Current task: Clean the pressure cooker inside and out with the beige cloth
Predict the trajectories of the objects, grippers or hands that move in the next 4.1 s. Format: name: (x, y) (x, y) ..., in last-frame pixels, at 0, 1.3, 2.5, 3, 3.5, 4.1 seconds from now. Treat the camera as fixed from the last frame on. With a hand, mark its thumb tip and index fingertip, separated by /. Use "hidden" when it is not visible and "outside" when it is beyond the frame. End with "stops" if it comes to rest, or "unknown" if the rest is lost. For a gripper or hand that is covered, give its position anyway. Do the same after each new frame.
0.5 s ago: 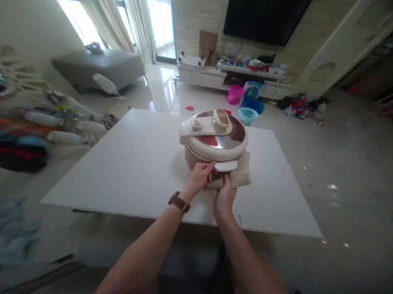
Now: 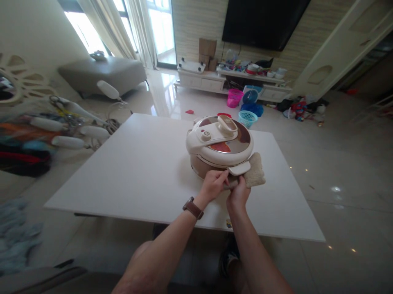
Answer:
cream and brown pressure cooker: (220, 148) (219, 148) (201, 148) (210, 146) stops
beige patterned cloth: (252, 173) (248, 173) (237, 169) (236, 167) (236, 168) (230, 167)
left hand: (228, 169)/(227, 184) (179, 150)/(183, 149) (180, 162)/(177, 164) (206, 167)/(201, 168) (187, 155)/(184, 156) (191, 158)/(187, 162)
right hand: (240, 174)/(239, 171) (240, 172)/(239, 169) (236, 167)/(233, 166) (231, 167)/(230, 166) (230, 167)/(230, 166) (216, 175)/(220, 170)

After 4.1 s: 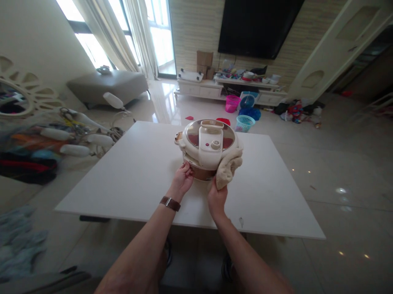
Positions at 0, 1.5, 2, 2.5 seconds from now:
beige patterned cloth: (228, 167) (230, 138) (236, 165) (233, 169)
right hand: (215, 175)/(219, 171) (227, 151)/(230, 139) (224, 169)/(227, 165) (228, 169)/(229, 167)

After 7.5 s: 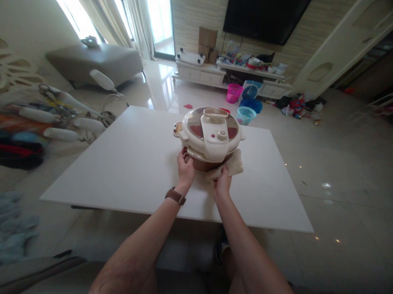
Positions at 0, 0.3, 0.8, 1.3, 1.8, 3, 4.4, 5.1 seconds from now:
cream and brown pressure cooker: (210, 139) (209, 140) (199, 137) (199, 137) (199, 137) (208, 140) (219, 144) (213, 144)
beige patterned cloth: hidden (233, 165) (263, 149) (235, 160) (205, 157) (150, 136) (181, 133) (170, 147)
left hand: (193, 157)/(186, 147) (194, 158)/(188, 146) (185, 159)/(187, 159) (214, 185)/(229, 183) (188, 160)/(196, 160) (156, 139)/(146, 131) (190, 144)/(188, 131) (173, 149)/(176, 146)

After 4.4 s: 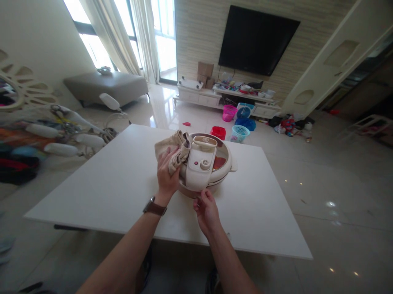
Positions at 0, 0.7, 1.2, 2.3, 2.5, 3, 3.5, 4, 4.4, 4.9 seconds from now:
beige patterned cloth: (173, 152) (163, 164) (166, 167) (187, 199) (181, 194) (173, 185) (189, 201) (162, 165) (164, 164) (165, 169)
left hand: (180, 163)/(180, 151) (166, 167)/(169, 163) (169, 170)/(171, 165) (188, 200)/(187, 192) (174, 188)/(176, 183) (172, 183)/(174, 178) (188, 200)/(187, 194) (162, 170)/(160, 163) (171, 168)/(171, 164) (164, 170)/(166, 166)
right hand: (202, 189)/(202, 196) (201, 189)/(202, 195) (203, 188)/(204, 193) (204, 187)/(212, 193) stops

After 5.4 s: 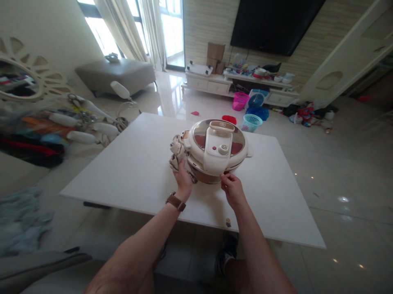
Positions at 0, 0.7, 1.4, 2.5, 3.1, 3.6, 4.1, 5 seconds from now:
cream and brown pressure cooker: (217, 150) (216, 150) (218, 150) (217, 150) (217, 151) (217, 150) (217, 150) (225, 148)
beige patterned cloth: (180, 155) (167, 145) (194, 142) (183, 162) (181, 153) (179, 151) (180, 151) (182, 156)
left hand: (181, 158)/(180, 152) (167, 148)/(163, 142) (203, 158)/(204, 145) (186, 164)/(187, 161) (185, 158)/(186, 155) (181, 152)/(182, 149) (183, 154)/(184, 150) (180, 153)/(182, 152)
right hand: (220, 173)/(224, 180) (220, 174)/(224, 181) (220, 173)/(223, 181) (220, 174)/(220, 178) (220, 174)/(219, 179) (220, 173)/(218, 178) (220, 173)/(219, 178) (240, 168)/(235, 171)

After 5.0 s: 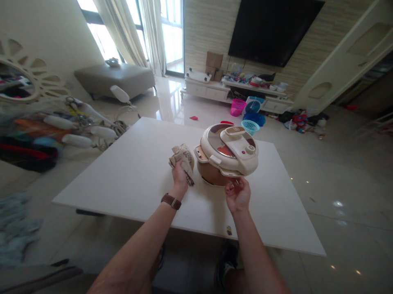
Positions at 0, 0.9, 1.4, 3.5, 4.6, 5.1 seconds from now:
cream and brown pressure cooker: (227, 154) (240, 161) (242, 160) (243, 160) (242, 165) (242, 165)
beige patterned cloth: (183, 162) (183, 163) hidden (191, 167) (194, 167) (197, 166)
right hand: (241, 175)/(237, 177) (267, 181)/(261, 185) (230, 177)/(228, 175) (243, 179)/(230, 175) (249, 192)/(241, 191) (272, 181)/(275, 175)

